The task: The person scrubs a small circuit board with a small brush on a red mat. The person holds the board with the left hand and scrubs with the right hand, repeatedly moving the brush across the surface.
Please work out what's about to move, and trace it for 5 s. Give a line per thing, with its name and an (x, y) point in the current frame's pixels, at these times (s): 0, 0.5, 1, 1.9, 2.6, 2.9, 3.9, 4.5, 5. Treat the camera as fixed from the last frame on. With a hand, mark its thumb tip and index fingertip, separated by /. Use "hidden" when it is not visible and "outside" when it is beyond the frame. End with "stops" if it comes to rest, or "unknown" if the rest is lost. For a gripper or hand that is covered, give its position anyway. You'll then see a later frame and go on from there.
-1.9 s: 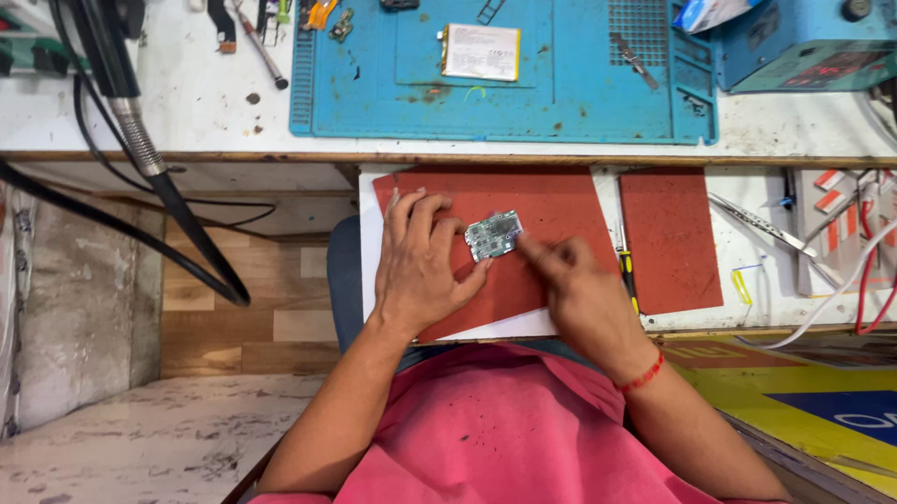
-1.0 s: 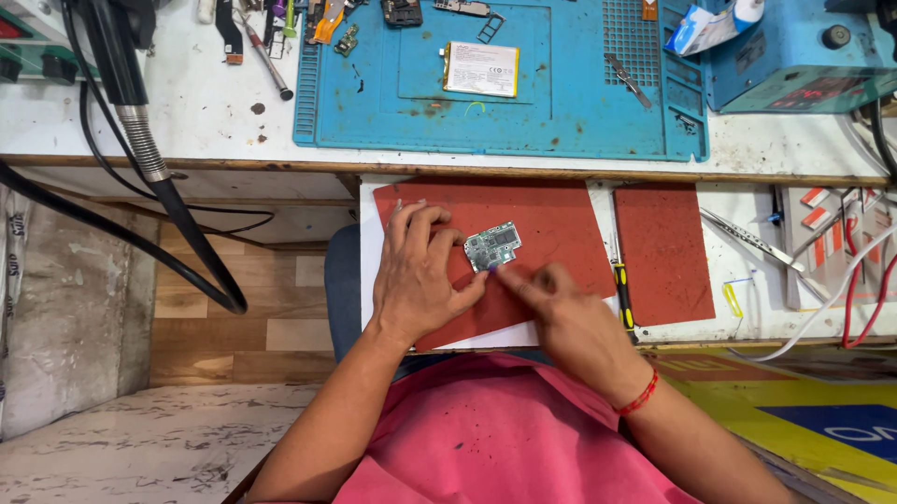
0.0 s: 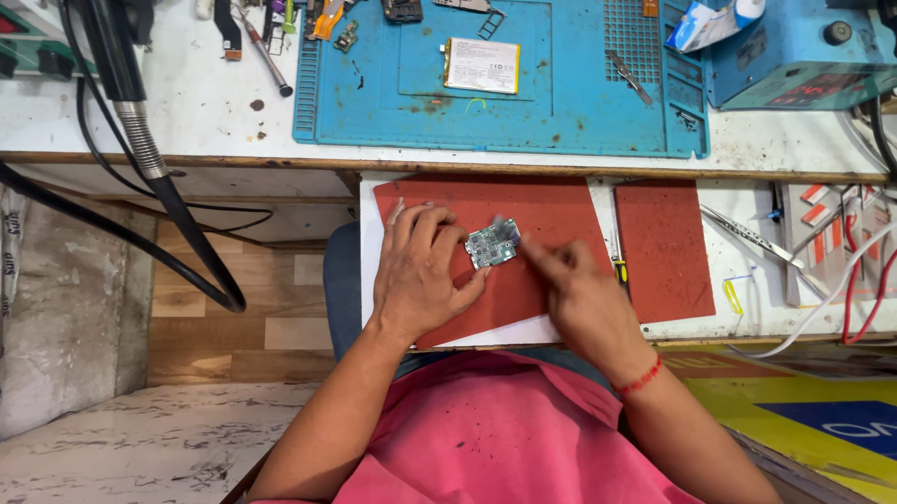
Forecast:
small purple brush: (510, 235) (512, 225) (508, 217) (496, 234) (493, 245) (487, 253) (503, 224) (496, 247) (489, 258)
left hand: (483, 271)/(460, 236) (484, 268)/(462, 233) (486, 273)/(461, 229) (520, 314)/(505, 301) (480, 265)/(465, 222) (477, 265)/(460, 223) stops
right hand: (556, 280)/(522, 239) (555, 273)/(527, 233) (551, 272)/(525, 232) (540, 281)/(508, 241) (551, 279)/(513, 238) (539, 291)/(496, 253) (551, 275)/(520, 235) (547, 286)/(509, 248) (544, 292)/(500, 257)

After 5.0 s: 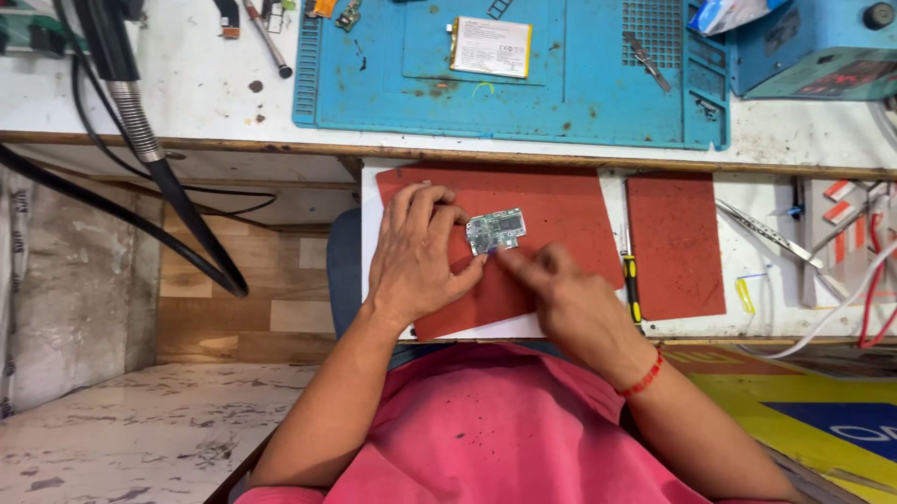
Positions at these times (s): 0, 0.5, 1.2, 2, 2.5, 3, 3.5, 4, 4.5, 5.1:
small purple brush: (492, 248) (492, 251) (508, 238) (504, 245) (500, 244) (507, 237) (508, 232) stops
right hand: (547, 283)/(502, 247) (552, 288)/(505, 245) (562, 291)/(524, 238) (566, 295)/(524, 248) (552, 286)/(513, 240) (560, 285)/(518, 239) (556, 280)/(517, 234) (558, 275)/(524, 234) (548, 278)/(517, 237) (559, 275)/(523, 233)

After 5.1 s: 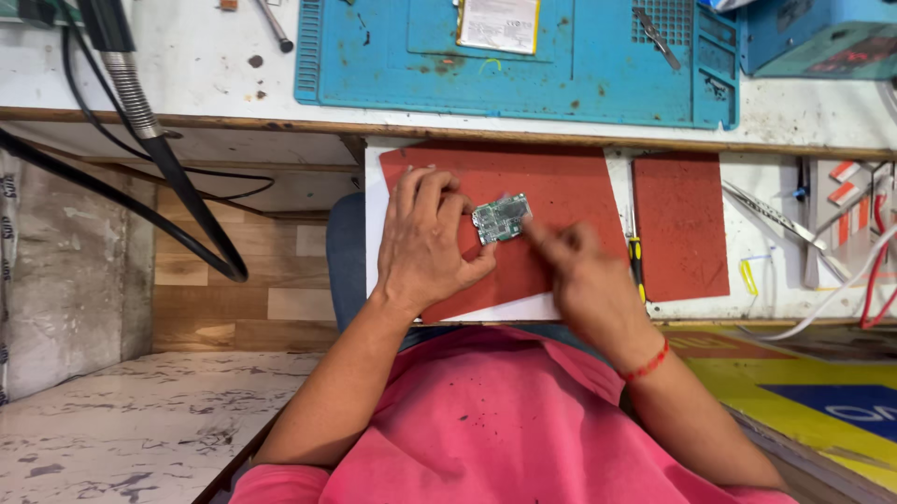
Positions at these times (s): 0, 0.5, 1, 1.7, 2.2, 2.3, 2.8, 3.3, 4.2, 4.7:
small purple brush: (516, 216) (508, 222) (527, 200) (522, 190) (522, 198) (499, 243) (506, 234) (497, 238) (501, 227) (500, 210)
right hand: (565, 262)/(529, 220) (561, 268)/(522, 222) (566, 252)/(540, 211) (570, 251)/(538, 206) (565, 267)/(535, 216) (548, 282)/(507, 231) (561, 272)/(517, 228) (548, 281)/(507, 231) (557, 285)/(514, 229) (547, 270)/(514, 222)

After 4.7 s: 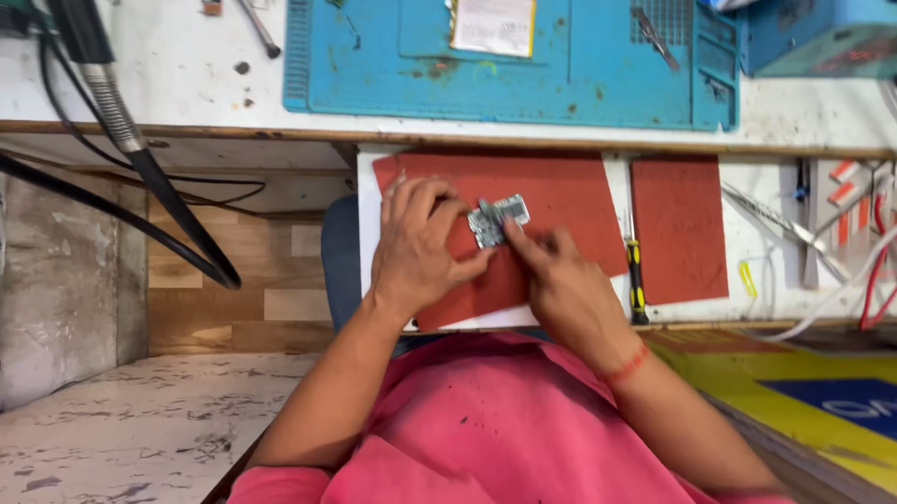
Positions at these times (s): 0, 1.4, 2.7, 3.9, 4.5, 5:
small purple brush: (495, 216) (497, 236) (517, 198) (525, 189) (491, 232) (494, 225)
right hand: (543, 275)/(509, 228) (545, 280)/(506, 234) (562, 258)/(533, 208) (565, 256)/(533, 205) (542, 271)/(499, 232) (542, 270)/(508, 226)

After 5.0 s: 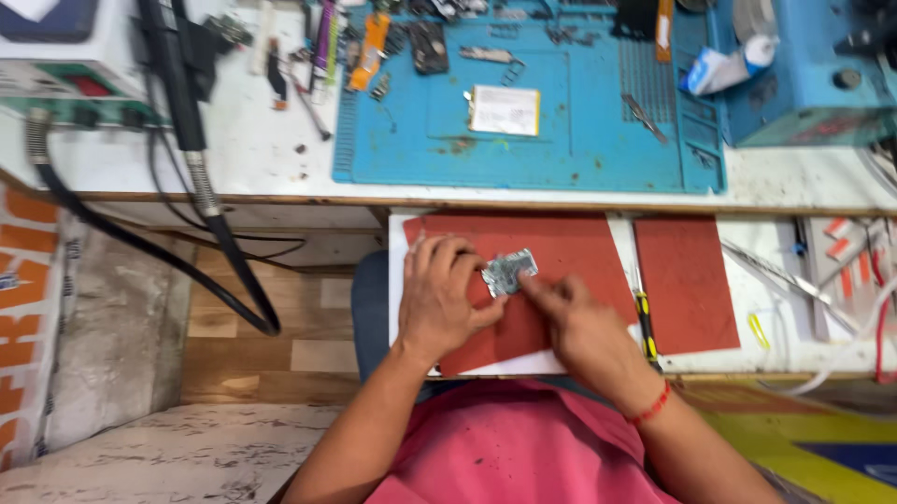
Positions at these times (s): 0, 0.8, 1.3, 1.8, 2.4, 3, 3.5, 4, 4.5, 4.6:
small purple brush: (510, 270) (502, 289) (502, 273) (503, 283) (530, 247) (508, 271) (507, 278) (498, 285) (507, 278) (524, 257)
right hand: (556, 313)/(523, 271) (554, 321)/(517, 283) (555, 316)/(516, 276) (554, 323)/(513, 278) (572, 299)/(543, 255) (552, 310)/(523, 269) (559, 327)/(521, 280) (547, 321)/(505, 279) (561, 321)/(522, 278) (569, 312)/(532, 265)

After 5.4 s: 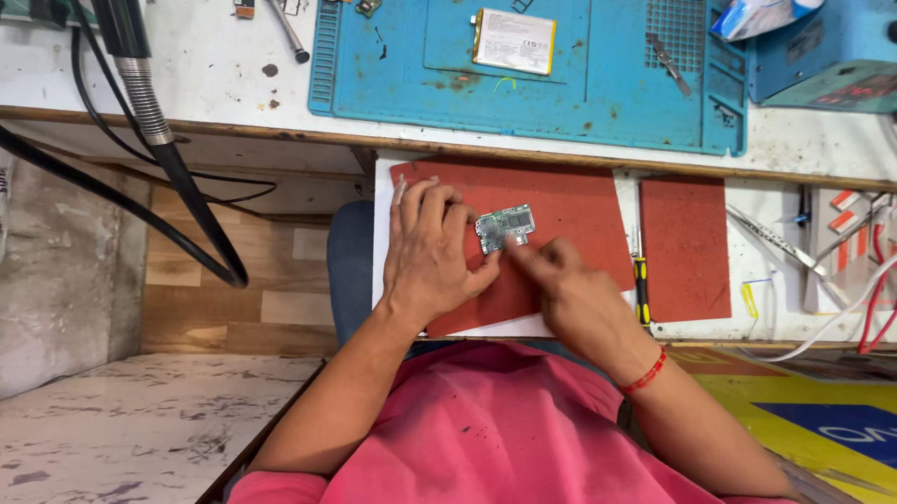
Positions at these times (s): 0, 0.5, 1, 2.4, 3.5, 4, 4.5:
small green circuit board: (505, 228) (505, 226) (504, 230) (494, 241) stops
small purple brush: (500, 239) (504, 236) (501, 232) (515, 237) (488, 259) (510, 249) (500, 242)
left hand: (492, 255)/(468, 216) (492, 261)/(469, 224) (490, 261)/(469, 225) (484, 273)/(462, 231) (474, 276)/(456, 234) stops
right hand: (554, 282)/(512, 237) (558, 282)/(516, 237) (559, 281)/(515, 235) (565, 283)/(525, 242) (546, 294)/(501, 256) (557, 293)/(526, 247) (558, 283)/(517, 245)

